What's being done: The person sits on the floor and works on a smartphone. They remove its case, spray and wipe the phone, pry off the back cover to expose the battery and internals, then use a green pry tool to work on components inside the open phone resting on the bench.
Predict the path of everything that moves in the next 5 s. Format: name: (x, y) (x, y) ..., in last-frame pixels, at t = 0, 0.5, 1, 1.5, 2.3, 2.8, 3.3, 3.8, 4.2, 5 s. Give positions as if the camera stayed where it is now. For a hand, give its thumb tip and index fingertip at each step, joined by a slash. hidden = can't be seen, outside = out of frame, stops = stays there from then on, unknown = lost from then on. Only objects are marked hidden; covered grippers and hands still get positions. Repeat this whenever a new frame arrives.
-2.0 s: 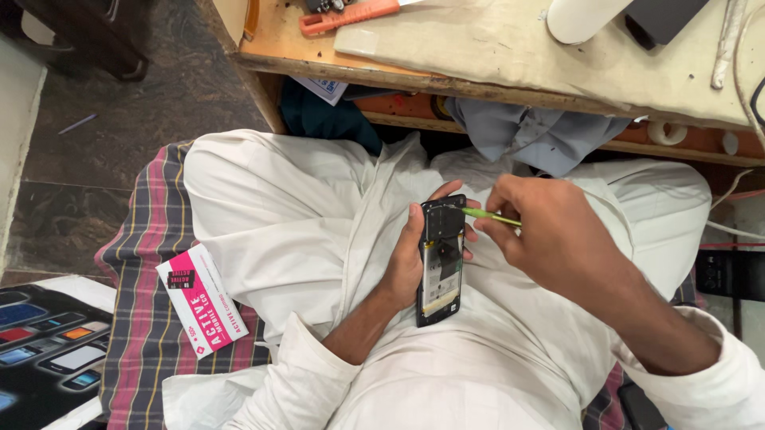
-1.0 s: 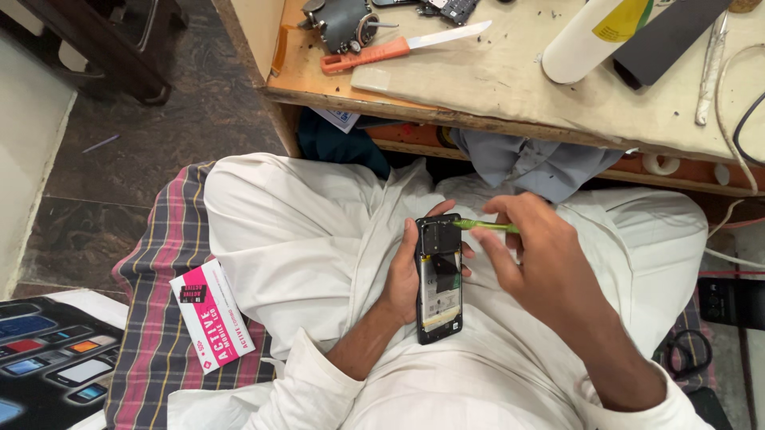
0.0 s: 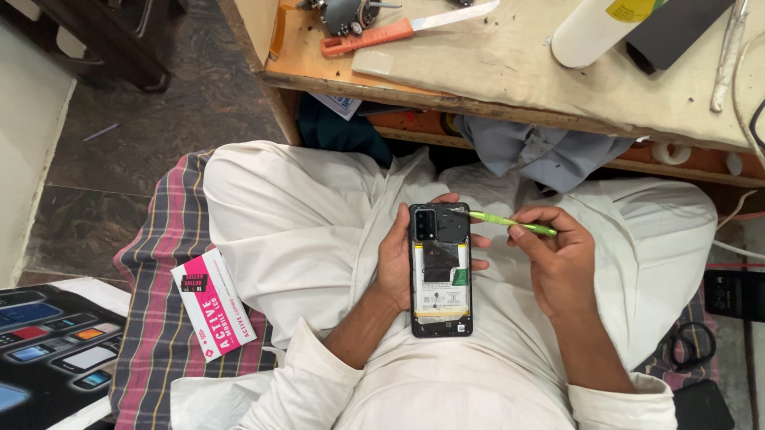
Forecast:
opened black smartphone: (441, 270) (442, 270) (390, 276) (373, 280) (373, 280) (373, 280) (373, 280) (375, 273) (413, 261) (420, 262)
green screwdriver: (507, 222) (502, 223) (491, 225) (500, 231) (565, 224) (529, 234) (521, 241) (462, 268) (480, 235) (482, 226)
left hand: (401, 201)/(459, 196) (402, 202)/(461, 198) (351, 197)/(373, 216) (440, 234)/(435, 216) (479, 57)/(470, 51) (425, 71)/(422, 62) (443, 47)/(461, 31) (344, 266)/(324, 242) (405, 235)/(405, 211) (427, 251)/(426, 199)
right hand: (517, 231)/(523, 219) (514, 229)/(518, 219) (514, 228)/(511, 225) (520, 236)/(517, 227) (580, 235)/(583, 224) (546, 244)/(546, 233) (537, 246)/(535, 236) (467, 271)/(467, 255) (482, 243)/(485, 232) (485, 231)/(494, 225)

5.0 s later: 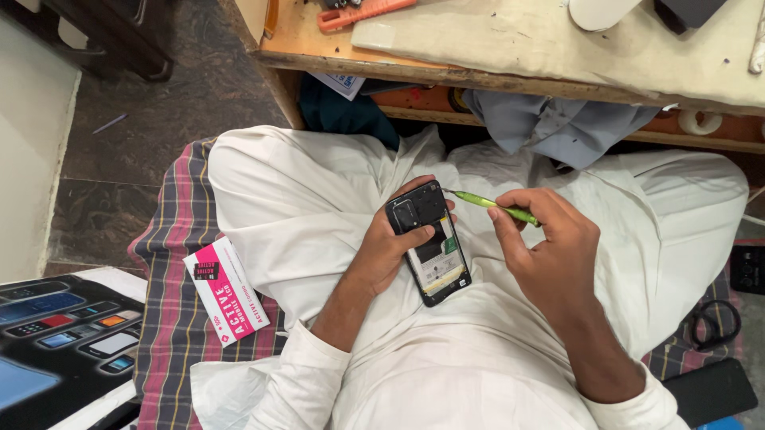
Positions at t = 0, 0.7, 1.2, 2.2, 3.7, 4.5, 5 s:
green screwdriver: (493, 205) (494, 209) (497, 209) (504, 212) (493, 201) (633, 190) outside
white spray bottle: (601, 11) (601, 11) (601, 11) (601, 11) (601, 11) (601, 11) outside
left hand: (436, 233)/(434, 179) (446, 234)/(446, 183) (446, 233)/(447, 184) (450, 238)/(455, 188) (437, 226)/(441, 181) (413, 204)/(420, 187) (406, 202)/(413, 186)
right hand: (495, 210)/(505, 204) (494, 210)/(511, 231) (493, 216)/(505, 213) (495, 217)/(510, 217) (494, 209)/(490, 197) (630, 187)/(650, 183) outside

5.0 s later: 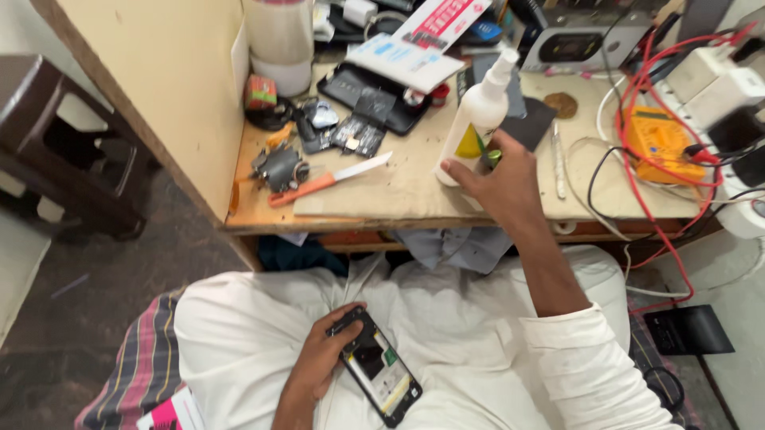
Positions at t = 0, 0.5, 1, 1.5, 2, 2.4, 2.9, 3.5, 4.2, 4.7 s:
opened black smartphone: (374, 365) (370, 354) (374, 359) (373, 358) (376, 358) (375, 357) (487, 230) (505, 171) (494, 167) (494, 167)
green screwdriver: (488, 152) (622, 30) (613, 66) (526, 136) (489, 128) (467, 154) (604, 195) (575, 174) (499, 137) (502, 151)
white spray bottle: (476, 122) (627, 8) (604, 36) (561, 78) stops
flat black sheet: (530, 122) (530, 122) (530, 122) (508, 118) (518, 104) stops
grey-blue phone back cover: (512, 90) (512, 90) (512, 90) (499, 75) (488, 69) stops
small silvery strip: hidden (442, 169) (442, 169) (442, 169) (442, 169) (449, 154) (504, 134) stops
left hand: (361, 325)/(366, 308) (361, 320)/(367, 305) (360, 321)/(365, 307) (359, 320)/(365, 307) (361, 320)/(366, 306) (360, 319)/(366, 304) (442, 204)/(436, 182) (493, 170)/(427, 114) (458, 205)/(440, 186) (465, 205)/(444, 189)
right hand: (445, 166)/(475, 133) (570, 27)/(613, 19) (560, 71)/(591, 51) (492, 143)/(516, 116) (467, 136)/(474, 126) (462, 159)/(466, 154) (566, 168)/(560, 181) (541, 182)/(557, 152) (511, 105)/(513, 119) (506, 122)/(516, 132)

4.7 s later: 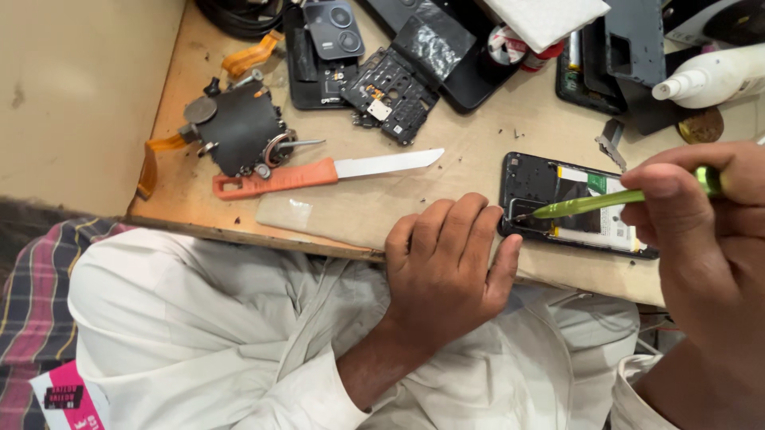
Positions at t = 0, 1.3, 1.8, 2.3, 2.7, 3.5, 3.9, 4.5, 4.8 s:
green screwdriver: (612, 199) (589, 194) (584, 202) (569, 248) (533, 245) (523, 242) (544, 237) (546, 268) (549, 269)
right hand: (651, 164)/(645, 172) (591, 191)/(595, 149) (585, 213)/(584, 174) (587, 244)/(597, 244) (534, 267)/(542, 259) (522, 239)/(537, 234) (532, 249)/(550, 243) (531, 260)/(556, 256) (531, 263)/(557, 259)

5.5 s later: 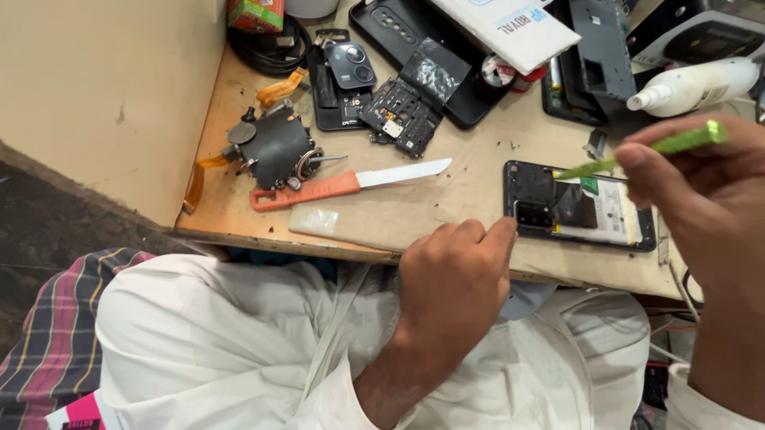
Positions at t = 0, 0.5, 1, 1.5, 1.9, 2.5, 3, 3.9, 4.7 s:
green screwdriver: (628, 155) (596, 144) (587, 138) (574, 155) (582, 151) (576, 151) (577, 142) (573, 184) (578, 186)
right hand: (625, 146)/(633, 141) (585, 139)/(593, 137) (566, 145)/(584, 143) (561, 146)/(611, 167) (576, 168)/(590, 153) (573, 154)/(570, 127) (577, 153)/(573, 122) (588, 197)/(578, 175) (586, 201)/(581, 180)

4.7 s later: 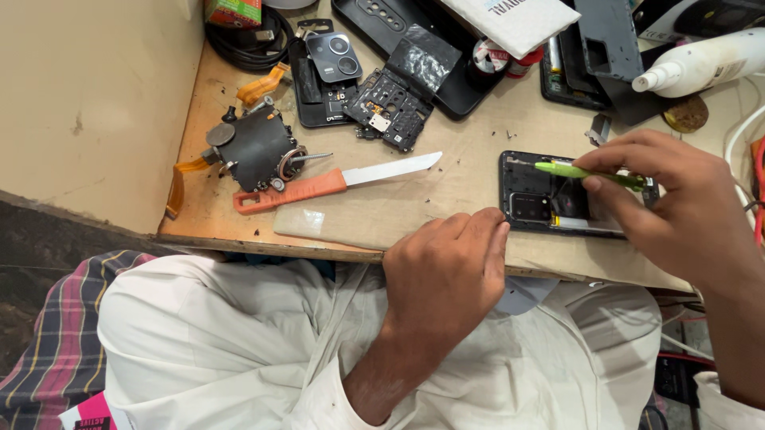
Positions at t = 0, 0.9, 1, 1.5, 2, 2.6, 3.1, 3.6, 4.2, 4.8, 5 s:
green screwdriver: (581, 173) (622, 161) (634, 141) (615, 124) (607, 117) (581, 172) (598, 167) (635, 200) (602, 183) (587, 182) (582, 185)
left hand: (509, 228)/(496, 212) (450, 211)/(442, 197) (432, 203)/(422, 192) (421, 222)/(412, 194) (421, 209)/(418, 197) (456, 216)/(448, 187) (457, 238)/(452, 219) (440, 201)/(432, 194) (433, 196)/(428, 184) (457, 211)/(450, 196) (489, 231)/(482, 212)
right hand: (590, 189)/(585, 168) (626, 168)/(632, 141) (638, 145)/(653, 105) (625, 115)/(640, 73) (603, 111)/(614, 80) (604, 152)/(614, 134) (620, 161)/(632, 132) (640, 199)/(652, 159) (599, 183)/(602, 140) (585, 186)/(574, 148) (586, 196)/(572, 162)

